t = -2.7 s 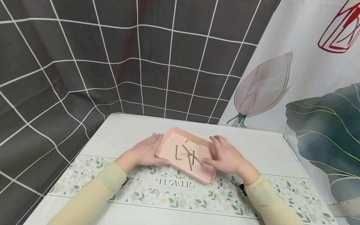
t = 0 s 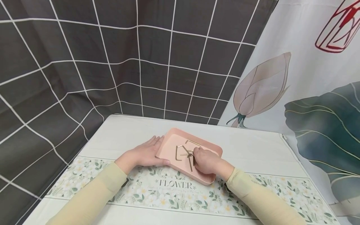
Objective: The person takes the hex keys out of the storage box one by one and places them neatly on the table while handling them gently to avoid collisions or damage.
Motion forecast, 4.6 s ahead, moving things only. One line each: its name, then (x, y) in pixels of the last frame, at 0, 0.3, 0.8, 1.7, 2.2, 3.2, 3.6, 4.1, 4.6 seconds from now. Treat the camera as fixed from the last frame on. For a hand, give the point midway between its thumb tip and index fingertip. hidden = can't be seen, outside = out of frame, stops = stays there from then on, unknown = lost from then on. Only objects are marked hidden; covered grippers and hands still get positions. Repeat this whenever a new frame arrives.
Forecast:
metal hex key: (192, 156) (193, 153) (195, 150) (208, 144) (218, 141) (233, 141) (234, 142) (236, 143) (236, 146)
right hand: (198, 160) (199, 160) (201, 156) (214, 150) (223, 146) (237, 147) (239, 148) (241, 150) (241, 153)

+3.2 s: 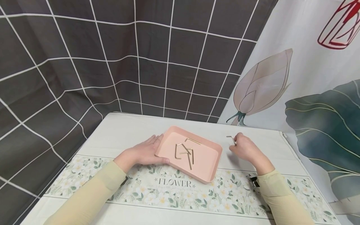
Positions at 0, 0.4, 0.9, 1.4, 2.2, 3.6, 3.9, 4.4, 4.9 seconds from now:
metal hex key: (233, 140) (234, 141) (235, 142) (235, 144) (236, 146) stops
right hand: (237, 145) (239, 146) (241, 148) (241, 151) (241, 153) (243, 150) (242, 148) (237, 142) (229, 141)

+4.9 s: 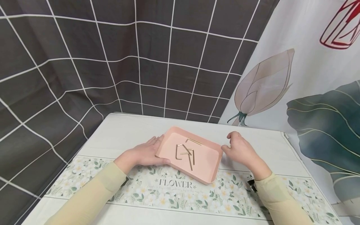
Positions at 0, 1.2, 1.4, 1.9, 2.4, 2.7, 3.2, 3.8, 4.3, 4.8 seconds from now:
right hand: (230, 142) (210, 147) (208, 148) (201, 151) (198, 154) stops

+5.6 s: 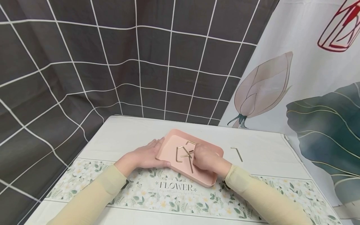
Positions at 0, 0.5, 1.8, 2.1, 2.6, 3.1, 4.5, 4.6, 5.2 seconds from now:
metal hex key: (193, 152) (195, 148) (214, 145) (219, 144) (226, 143) (233, 144) (247, 147) stops
right hand: (199, 157) (201, 154) (219, 150) (224, 149) (231, 149) (237, 148) (253, 152) (253, 152) (252, 155)

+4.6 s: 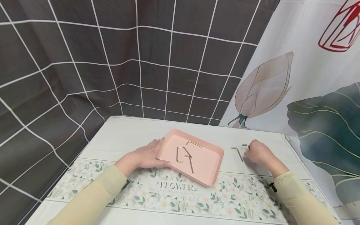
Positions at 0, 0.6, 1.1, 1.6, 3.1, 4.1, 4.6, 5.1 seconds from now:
metal hex key: (247, 147) (247, 149) (245, 149) (244, 150) (246, 154) stops
right hand: (254, 152) (252, 155) (251, 157) (250, 157) (248, 147) (229, 144) (217, 143) (204, 152)

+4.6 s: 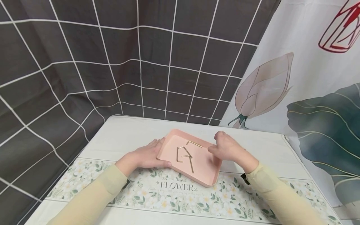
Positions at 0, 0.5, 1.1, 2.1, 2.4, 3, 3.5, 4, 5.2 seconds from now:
metal hex key: (191, 162) (191, 162) (191, 162) (191, 161) (191, 161) (192, 160) (193, 159) (193, 160) (202, 152)
right hand: (217, 143) (204, 152) (195, 161) (196, 166) (196, 164) (197, 163) (198, 164) (198, 164) (208, 157)

